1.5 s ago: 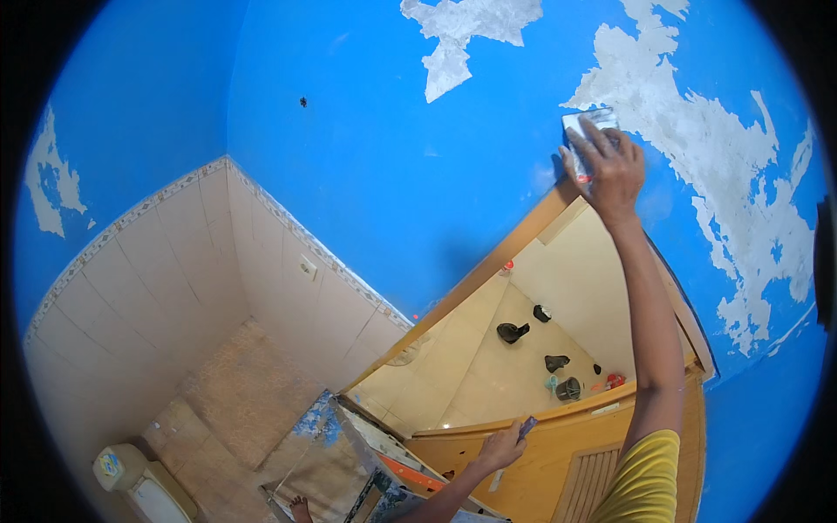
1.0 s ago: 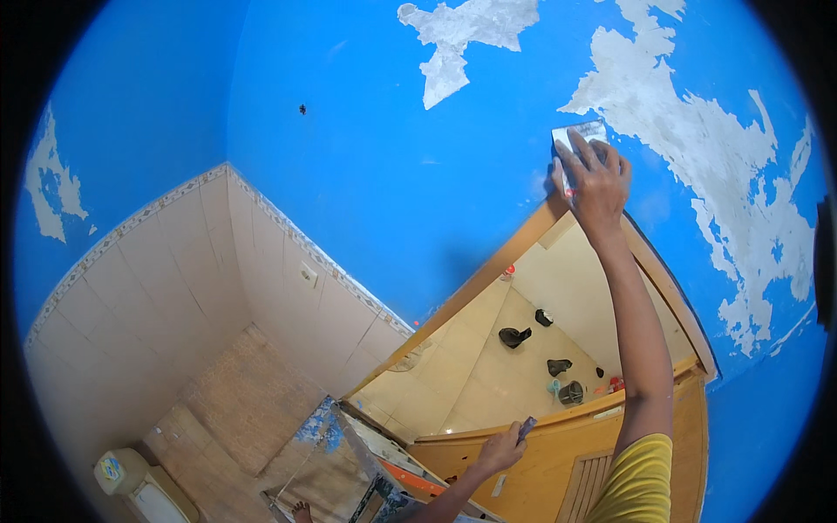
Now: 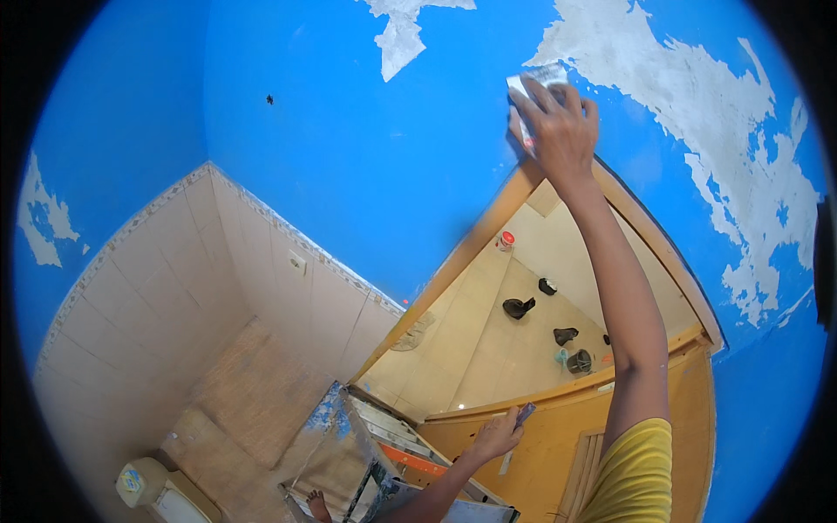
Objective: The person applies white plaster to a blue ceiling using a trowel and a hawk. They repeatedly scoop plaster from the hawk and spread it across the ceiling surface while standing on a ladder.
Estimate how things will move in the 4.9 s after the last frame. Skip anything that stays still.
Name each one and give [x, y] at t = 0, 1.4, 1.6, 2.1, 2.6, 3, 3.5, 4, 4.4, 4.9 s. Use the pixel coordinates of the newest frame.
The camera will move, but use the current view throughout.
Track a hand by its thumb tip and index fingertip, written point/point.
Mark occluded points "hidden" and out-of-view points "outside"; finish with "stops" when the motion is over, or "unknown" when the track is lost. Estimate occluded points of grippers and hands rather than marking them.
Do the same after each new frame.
wide metal scraper with orange grip: [539, 103] [583, 143] [577, 138] [591, 151] [570, 118] [583, 137] [577, 122] [579, 147] [563, 139] [555, 105]
right hand: [522, 114]/[518, 95] [570, 154]/[560, 128] [572, 153]/[559, 128] [576, 157]/[569, 132] [563, 136]/[551, 112] [573, 151]/[564, 124] [568, 135]/[557, 110] [566, 156]/[554, 131] [552, 148]/[542, 123] [543, 125]/[535, 98]

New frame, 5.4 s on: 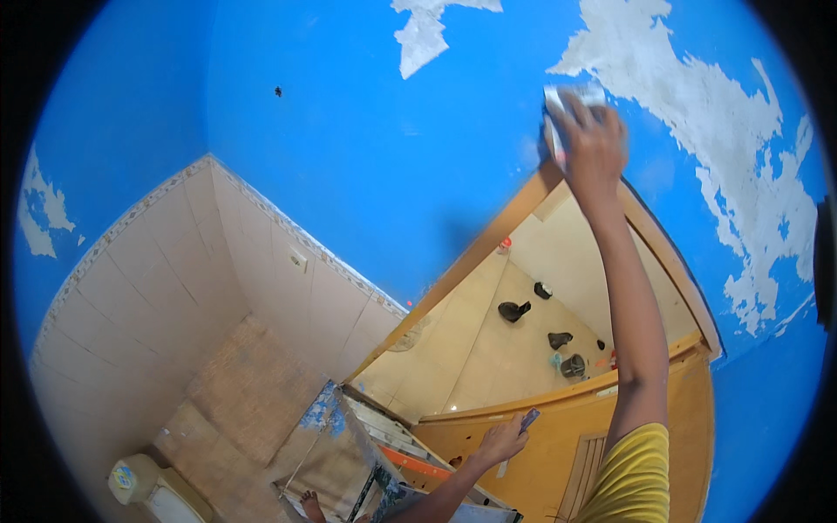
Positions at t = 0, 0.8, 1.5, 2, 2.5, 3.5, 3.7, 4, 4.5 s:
wide metal scraper with orange grip: [574, 118] [571, 105] [584, 111] [572, 89] [449, 320] [528, 408] [530, 406] [528, 406] [523, 402]
putty knife with purple-blue handle: [528, 420] [527, 411] [527, 417] [526, 420] [517, 417] [499, 411] [501, 415] [489, 397] [486, 417]
left hand: [525, 433]/[520, 417] [527, 429]/[521, 414] [523, 432]/[518, 420] [526, 431]/[520, 420] [510, 421]/[502, 406] [500, 430]/[488, 416] [497, 430]/[487, 416] [485, 413]/[475, 402] [479, 430]/[470, 419]
right hand: [561, 128]/[555, 104] [551, 107]/[550, 91] [567, 122]/[561, 101] [555, 93]/[556, 79] [437, 307]/[430, 285] [538, 411]/[528, 406] [539, 410]/[530, 405] [542, 412]/[532, 404] [544, 414]/[529, 399]

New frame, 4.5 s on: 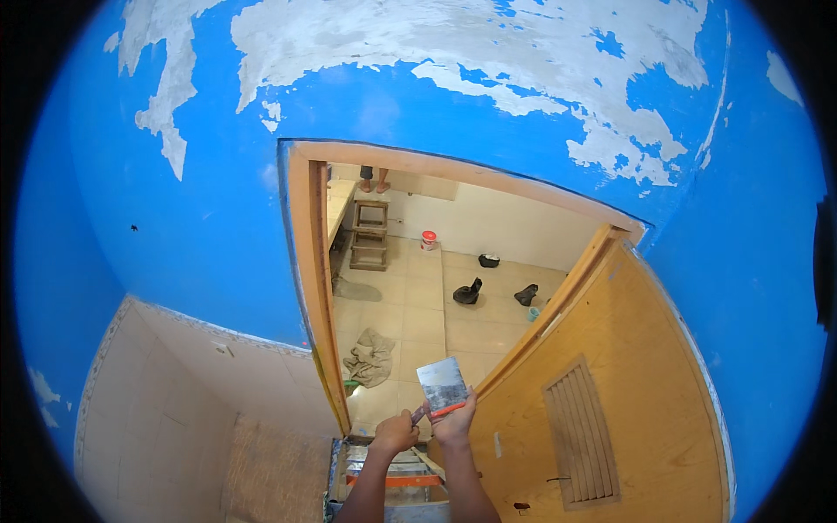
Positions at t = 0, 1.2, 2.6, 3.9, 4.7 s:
wide metal scraper with orange grip: [443, 386] [424, 392] [576, 107] [527, 67] [519, 61]
putty knife with purple-blue handle: [418, 414] hidden [434, 414] [446, 418] [450, 416]
left hand: [417, 429]/[406, 422] [423, 446]/[415, 441] [430, 425]/[424, 421] [440, 429]/[435, 424] [443, 427]/[439, 421]
right hand: [473, 388]/[448, 380] [436, 390]/[427, 389] [566, 111]/[586, 105] [511, 62]/[568, 13] [501, 66]/[532, 1]

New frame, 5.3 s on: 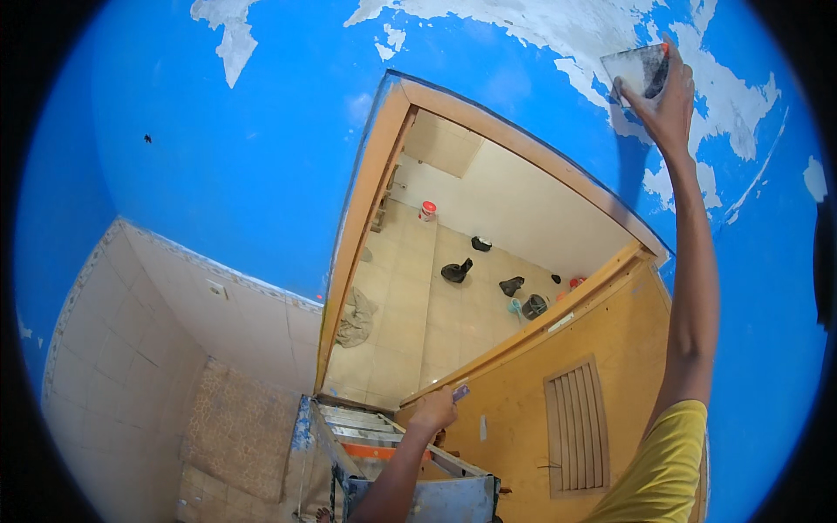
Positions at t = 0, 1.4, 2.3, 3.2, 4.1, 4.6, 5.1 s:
wide metal scraper with orange grip: [636, 75] [605, 65] [605, 63] [590, 57] [576, 46] [572, 43] [565, 36]
right hand: [624, 80]/[662, 38] [596, 72]/[631, 23] [591, 66]/[629, 19] [577, 61]/[615, 16] [564, 60]/[596, 9] [557, 59]/[587, 6] [551, 46]/outside

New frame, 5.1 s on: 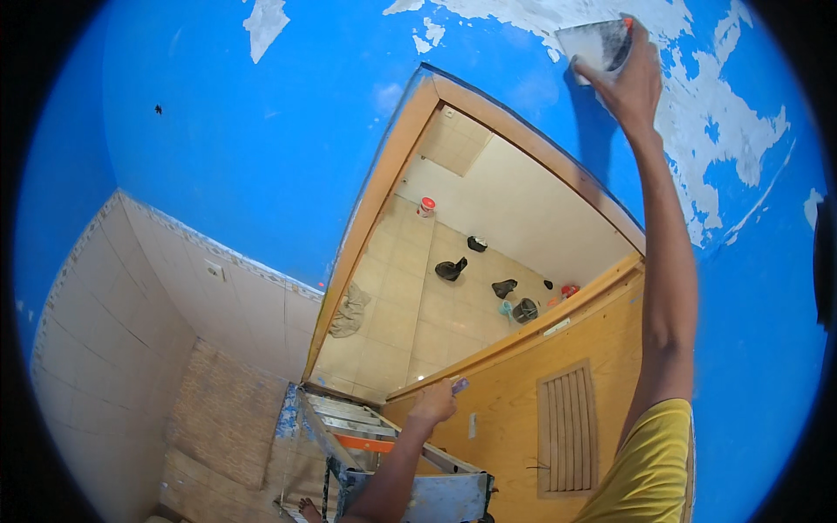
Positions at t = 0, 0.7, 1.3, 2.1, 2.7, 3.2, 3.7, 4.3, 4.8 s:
wide metal scraper with orange grip: [594, 50] [576, 44] [575, 38] [548, 26] [553, 18] [541, 20] [525, 21] [453, 42] [457, 35]
right hand: [578, 58]/[620, 15] [573, 61]/[618, 11] [564, 51]/outside [531, 35]/outside [546, 34]/outside [536, 37]/outside [535, 37]/outside [469, 56]/outside [447, 52]/outside

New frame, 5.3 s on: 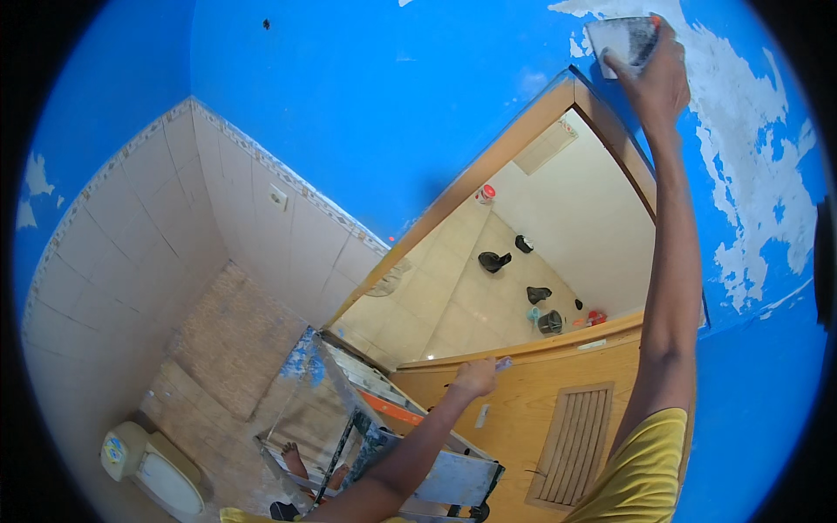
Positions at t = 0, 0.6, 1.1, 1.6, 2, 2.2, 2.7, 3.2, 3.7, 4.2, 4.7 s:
wide metal scraper with orange grip: [623, 44] [565, 315] [502, 349] [479, 344] [460, 346] [459, 347] [465, 348] [465, 345] [473, 345] [418, 319] [413, 343]
putty knife with purple-blue handle: [502, 363] [489, 319] [463, 299] [421, 332] [319, 493] [322, 492] [326, 487] [325, 490] [322, 492] [268, 42] outside
left hand: [490, 377]/[488, 368] [489, 334]/[477, 330] [472, 308]/[456, 309] [427, 350]/[408, 339] [346, 499]/[313, 490] [347, 500]/[312, 491] [352, 495]/[317, 486] [344, 495]/[317, 492] [341, 497]/[321, 487] [287, 36]/[259, 50] outside
right hand: [607, 54]/[651, 21] [582, 312]/[589, 302] [507, 353]/[498, 353] [482, 349]/[474, 352] [466, 348]/[457, 354] [466, 348]/[458, 356] [472, 350]/[464, 358] [472, 346]/[462, 353] [487, 345]/[475, 352] [439, 318]/[425, 306] [436, 340]/[414, 332]

